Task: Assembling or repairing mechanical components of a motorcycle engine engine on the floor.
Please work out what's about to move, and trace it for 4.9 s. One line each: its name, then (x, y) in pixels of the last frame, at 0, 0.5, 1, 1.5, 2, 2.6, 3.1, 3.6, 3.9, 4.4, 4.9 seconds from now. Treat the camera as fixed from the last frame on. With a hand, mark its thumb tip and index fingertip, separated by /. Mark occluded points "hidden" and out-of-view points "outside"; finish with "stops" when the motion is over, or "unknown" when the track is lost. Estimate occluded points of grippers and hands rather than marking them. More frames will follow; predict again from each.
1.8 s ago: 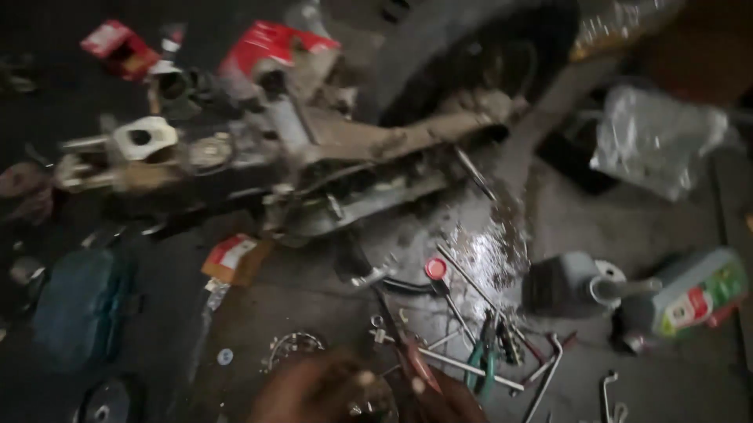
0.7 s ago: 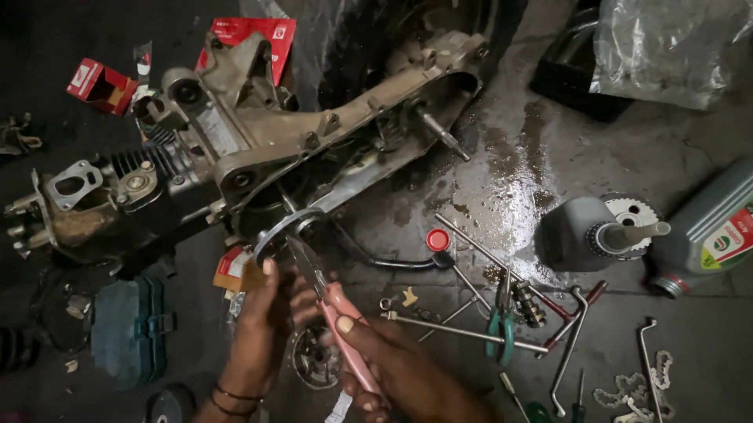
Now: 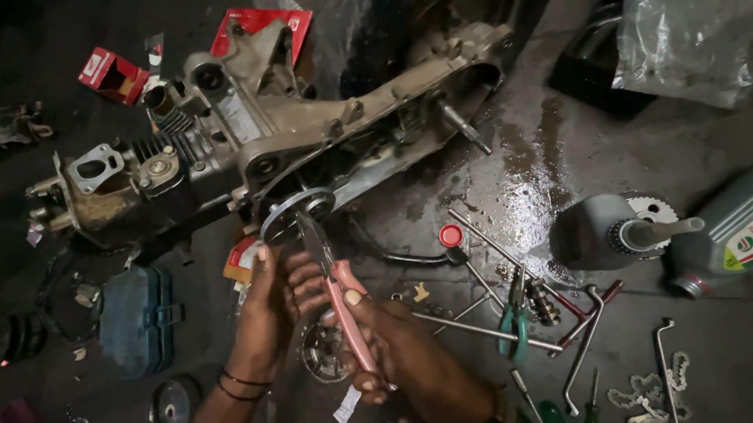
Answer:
pink-handled pliers: (340, 287) (340, 280) (334, 273) (332, 269) (332, 273) (327, 255) (325, 259) (313, 261) stops
round metal gear disc: (298, 214) (302, 209) (312, 211) (316, 208) (322, 203) (305, 190) stops
left hand: (259, 251)/(315, 253) (266, 249)/(316, 256) (281, 256)/(324, 255) (297, 248)/(345, 252) (294, 255)/(345, 251) (323, 259)/(340, 243) (320, 258)/(336, 243) (302, 259)/(313, 243) (299, 255)/(312, 238) (291, 247)/(312, 235) (291, 245)/(313, 232)
right hand: (355, 296)/(334, 322) (345, 291)/(331, 315) (335, 298)/(321, 282) (334, 293)/(336, 266) (325, 313)/(335, 260) (323, 310)/(361, 244) (325, 313)/(353, 244) (306, 305)/(316, 253) (303, 299)/(311, 253) (298, 297)/(315, 248) (304, 293)/(317, 238)

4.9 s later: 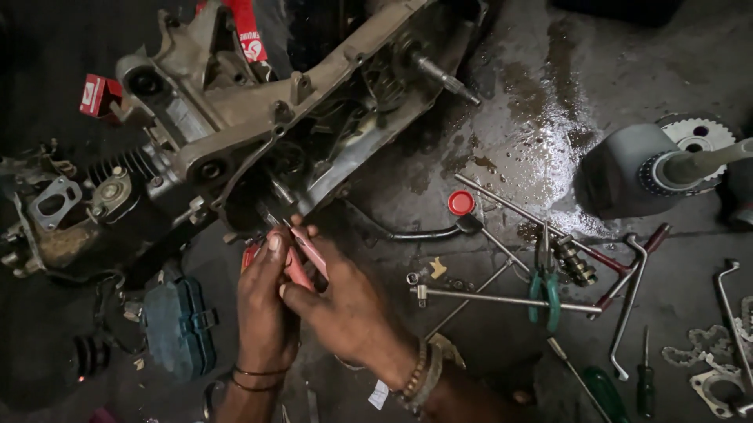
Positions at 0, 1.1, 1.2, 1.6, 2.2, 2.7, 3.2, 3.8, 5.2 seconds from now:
pink-handled pliers: (296, 248) (297, 244) (300, 243) (304, 243) (301, 236) (297, 225) (292, 226) (330, 264) (296, 231)
left hand: (271, 239)/(299, 220) (226, 221)/(275, 189) (226, 220)/(274, 189) (224, 224)/(266, 182) (249, 197)/(291, 168) (252, 183)/(276, 156) (250, 178)/(274, 149) (249, 180)/(269, 148) (256, 181)/(281, 153)
right hand: (289, 288)/(299, 227) (305, 292)/(310, 236) (309, 291)/(319, 232) (326, 303)/(327, 247) (333, 284)/(325, 243) (326, 268)/(321, 225) (312, 273)/(309, 230) (341, 314)/(337, 277) (307, 269)/(301, 217)

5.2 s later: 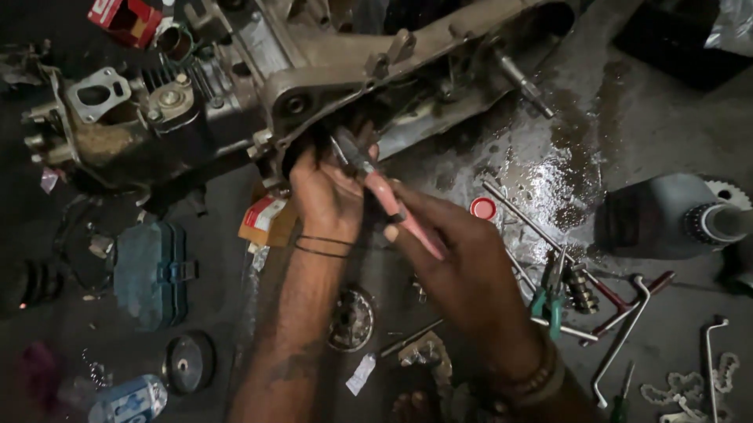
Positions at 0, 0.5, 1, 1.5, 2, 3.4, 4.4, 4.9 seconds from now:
pink-handled pliers: (384, 193) (349, 196) (341, 207) (338, 202) (336, 194) (358, 206) (361, 190) (407, 270)
left hand: (308, 139)/(338, 118) (302, 141)/(329, 114) (304, 150)/(327, 125) (302, 152)/(327, 123) (294, 143)/(328, 122) (288, 171)/(165, 66) (278, 167)/(154, 60) (273, 164)/(147, 52)
right hand: (391, 233)/(388, 180) (353, 224)/(338, 167) (345, 229)/(331, 177) (339, 227)/(335, 194) (339, 215)/(327, 169) (355, 229)/(357, 190) (365, 219)/(371, 185) (418, 306)/(421, 272)

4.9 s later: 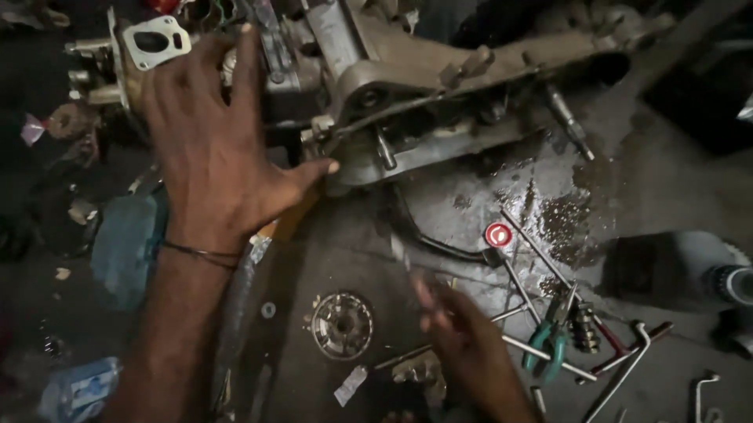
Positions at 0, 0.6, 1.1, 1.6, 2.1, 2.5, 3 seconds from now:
pink-handled pliers: (420, 286) (497, 385) (495, 385) (495, 387) (494, 388) (495, 386) (496, 378)
left hand: (326, 160)/(245, 29) (353, 175)/(268, 80) (287, 142)/(299, 88) (292, 157)/(289, 99) (295, 152)/(294, 103) (293, 161)/(304, 111) (397, 327)/(381, 311)
right hand: (429, 323)/(432, 289) (514, 409)/(506, 388) (511, 420)/(509, 379) (507, 418)/(508, 380) (505, 420)/(507, 380) (505, 416)/(509, 380) outside/(509, 412)

